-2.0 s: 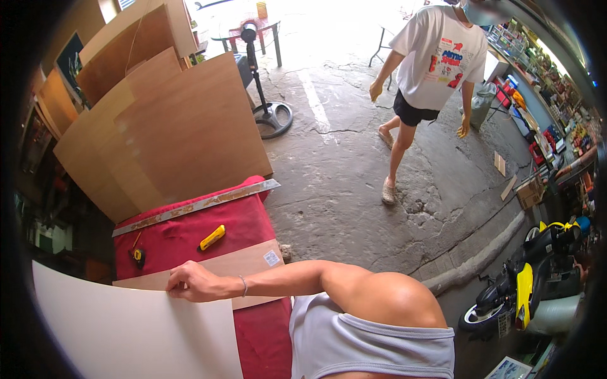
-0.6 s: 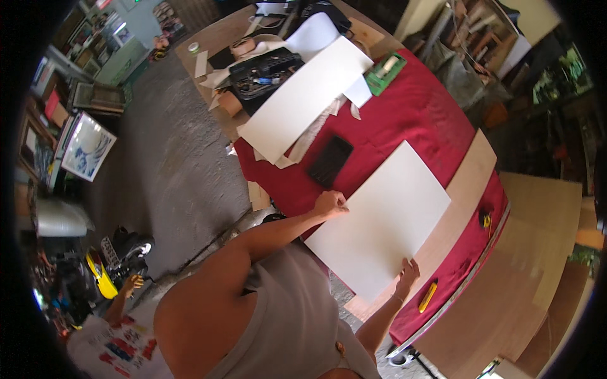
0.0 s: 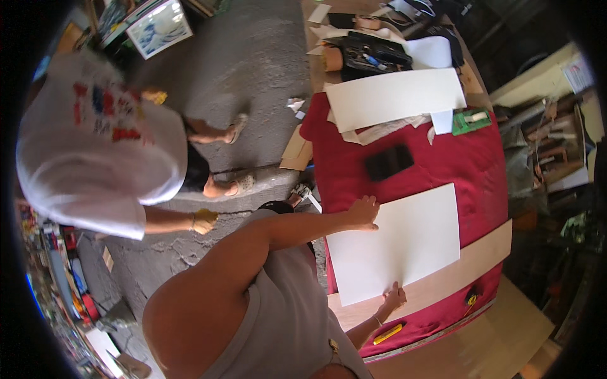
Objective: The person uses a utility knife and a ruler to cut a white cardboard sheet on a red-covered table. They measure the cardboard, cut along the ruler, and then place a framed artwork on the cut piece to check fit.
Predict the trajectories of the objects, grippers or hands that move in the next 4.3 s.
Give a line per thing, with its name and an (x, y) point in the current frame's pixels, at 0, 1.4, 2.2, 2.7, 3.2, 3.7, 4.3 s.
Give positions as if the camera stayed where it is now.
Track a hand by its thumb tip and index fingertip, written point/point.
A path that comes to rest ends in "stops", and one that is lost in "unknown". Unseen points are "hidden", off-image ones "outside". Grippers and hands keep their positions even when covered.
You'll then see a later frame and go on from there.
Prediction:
white cardboard sheet: (396, 243) (405, 154) hidden hidden hidden hidden hidden
left hand: (373, 227)/(373, 207) (215, 138)/(217, 135) (204, 59)/(207, 64) (209, 2)/(209, 6) outside outside outside
right hand: (395, 283)/(397, 290) (229, 113)/(233, 115) (244, 14)/(246, 17) outside outside outside outside

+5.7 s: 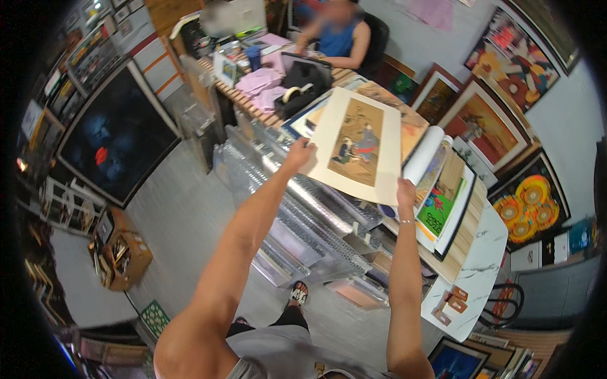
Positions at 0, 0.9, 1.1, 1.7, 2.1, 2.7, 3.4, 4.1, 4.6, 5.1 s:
Japanese print with tree and blue-robed figure: (357, 144) (140, 343) (146, 366) hidden hidden hidden hidden hidden hidden hidden
left hand: (312, 146)/(306, 144) (146, 363)/(150, 364) outside unknown
right hand: (396, 179)/(395, 183) (153, 310)/(158, 311) (146, 334)/(151, 336) outside unknown

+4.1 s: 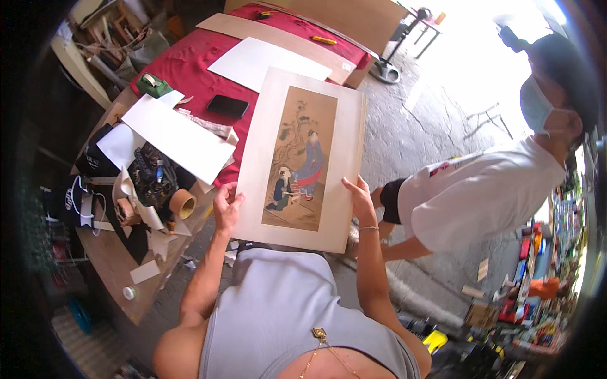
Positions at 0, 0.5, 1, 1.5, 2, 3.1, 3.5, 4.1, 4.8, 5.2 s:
Japanese print with tree and blue-robed figure: (301, 158) (307, 66) (261, 43) (270, 23) (236, 41) (261, 48) stops
Japanese print with black and red kimono figures: hidden (339, 74) (277, 38) (274, 71) stops
left hand: (241, 196)/(238, 187) (261, 135)/(252, 132) (246, 103)/(240, 105) (243, 64)/(236, 66) (206, 76)/(200, 80) (280, 105)/(264, 99) (284, 104)/(269, 97) (291, 106)/(278, 97) (292, 104)/(277, 95) unknown
right hand: (343, 180)/(342, 172) (349, 88)/(338, 85) (284, 51)/(284, 44) (280, 52)/(283, 61) (302, 56)/(298, 55) (329, 66)/(327, 59) stops

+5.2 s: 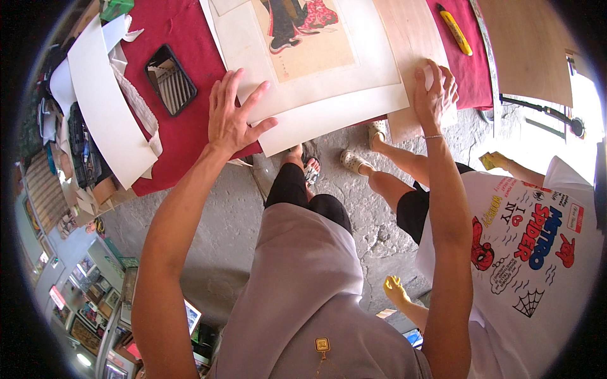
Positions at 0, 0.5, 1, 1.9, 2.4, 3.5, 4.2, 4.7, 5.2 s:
white cardboard sheet: (332, 116) (332, 116) (332, 116) (340, 122) (334, 111) (368, 65) stops
Japanese print with tree and blue-robed figure: (228, 5) (228, 5) (228, 5) (228, 5) (228, 5) outside outside hidden hidden
Japanese print with black and red kimono figures: (300, 24) (300, 24) (300, 24) (307, 31) (305, 31) (295, 0) stops
yellow and black tape measure: outside outside outside outside outside outside (432, 52) (302, 133) (271, 135)
right hand: (418, 71)/(430, 62) (419, 72)/(430, 62) (420, 74)/(430, 63) (388, 27)/(396, 24) (376, 27)/(380, 28) outside (435, 50)/(422, 51) (299, 129)/(292, 125) (302, 137)/(303, 126)

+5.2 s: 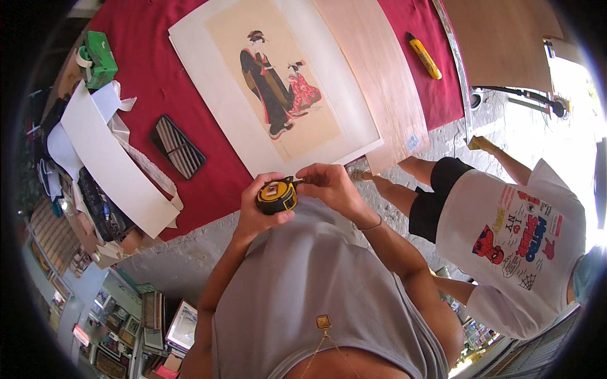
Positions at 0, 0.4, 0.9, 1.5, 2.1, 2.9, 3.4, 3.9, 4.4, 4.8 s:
yellow and black tape measure: (276, 196) (252, 205) (273, 209) (254, 157) (322, 61) (193, 26) (214, 17) (159, 58) (219, 166) (223, 166)
left hand: (291, 213)/(282, 177) (262, 214)/(254, 194) (287, 220)/(273, 195) (269, 169)/(252, 142) (319, 74)/(320, 48) (200, 21)/(202, 4) (219, 20)/(216, 10) (160, 52)/(178, 45) (216, 158)/(223, 152) (225, 160)/(228, 144)
right hand: (299, 189)/(298, 177) (353, 173)/(357, 165) (368, 171)/(369, 162) (363, 170)/(367, 166) (356, 154)/(357, 155) (338, 173)/(346, 163) (323, 166)/(337, 159) (375, 138)/(386, 129) (362, 97)/(361, 88) (364, 96)/(362, 88)

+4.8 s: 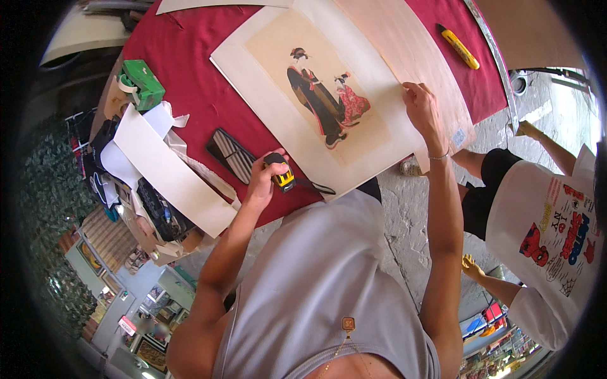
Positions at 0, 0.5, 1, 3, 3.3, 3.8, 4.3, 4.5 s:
yellow and black tape measure: (280, 172) (220, 83) (218, 86) (242, 35) (242, 34) (261, 180) (319, 207) (321, 206)
left hand: (281, 167)/(283, 152) (220, 72)/(222, 73) (222, 77)/(223, 79) (252, 37)/(247, 24) (251, 35)/(246, 24) (267, 183)/(270, 162) (329, 206)/(315, 187) (329, 204)/(320, 192)
right hand: (407, 94)/(404, 86) (348, 9)/(343, 1) outside (355, 187)/(371, 176) (355, 183)/(377, 172) (418, 153)/(430, 130) (422, 144)/(425, 128) (422, 141)/(425, 125)

